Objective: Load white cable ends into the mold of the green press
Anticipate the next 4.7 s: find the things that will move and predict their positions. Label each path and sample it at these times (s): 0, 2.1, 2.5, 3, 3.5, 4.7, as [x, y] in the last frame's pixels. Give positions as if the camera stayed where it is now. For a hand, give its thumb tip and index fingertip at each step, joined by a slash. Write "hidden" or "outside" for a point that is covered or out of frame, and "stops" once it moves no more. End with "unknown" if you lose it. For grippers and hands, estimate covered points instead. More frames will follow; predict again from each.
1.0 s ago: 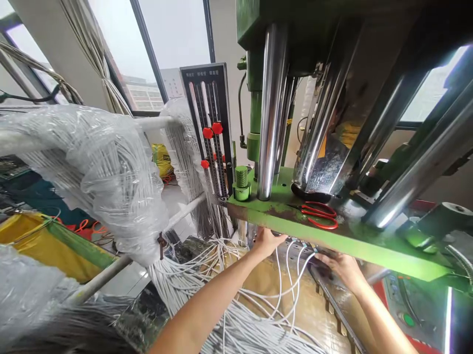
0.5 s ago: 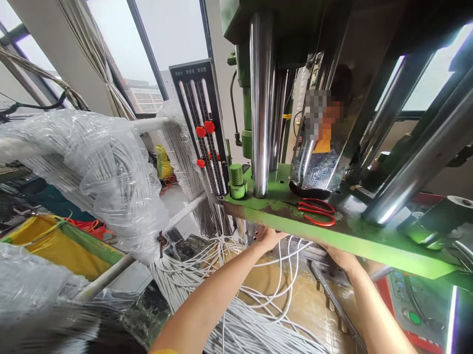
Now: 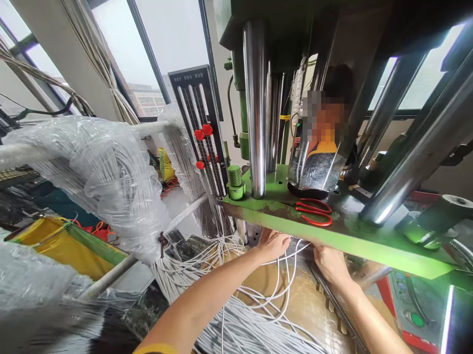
long metal connector fixture bar: [338, 311] [338, 311] [338, 311] [338, 311] [351, 344] [340, 297]

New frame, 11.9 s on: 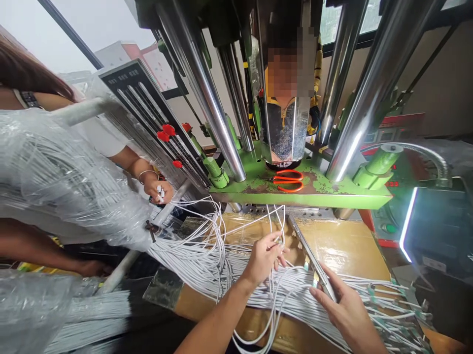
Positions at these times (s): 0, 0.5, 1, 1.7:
small bunch of white cables: [276, 295] [277, 293] [278, 292] [283, 280]
left hand: [283, 244]/[283, 235] [294, 254]/[301, 257] [297, 253]/[305, 251] [287, 237]/[286, 232]

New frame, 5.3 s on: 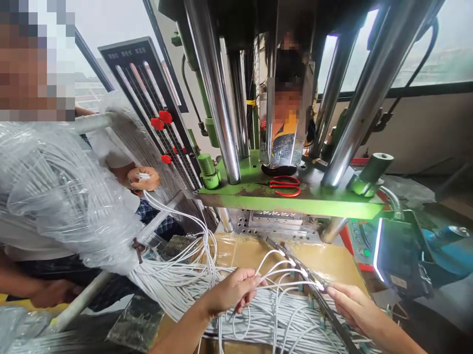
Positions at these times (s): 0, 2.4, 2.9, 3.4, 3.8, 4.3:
long metal connector fixture bar: [324, 307] [293, 249] [284, 216] [283, 218] hidden hidden
long metal connector fixture bar: [303, 267] hidden [312, 261] stops
small bunch of white cables: [272, 269] [210, 244] hidden hidden hidden hidden
small bunch of white cables: [285, 320] [279, 284] [277, 238] [278, 238] [278, 245] [276, 241]
left hand: [262, 277]/[265, 287] [272, 248]/[266, 225] [265, 207]/[262, 207] [267, 214]/[265, 214] [272, 221]/[275, 220] [263, 220]/[267, 220]
right hand: [325, 284]/[328, 304] [308, 266]/[303, 249] unknown

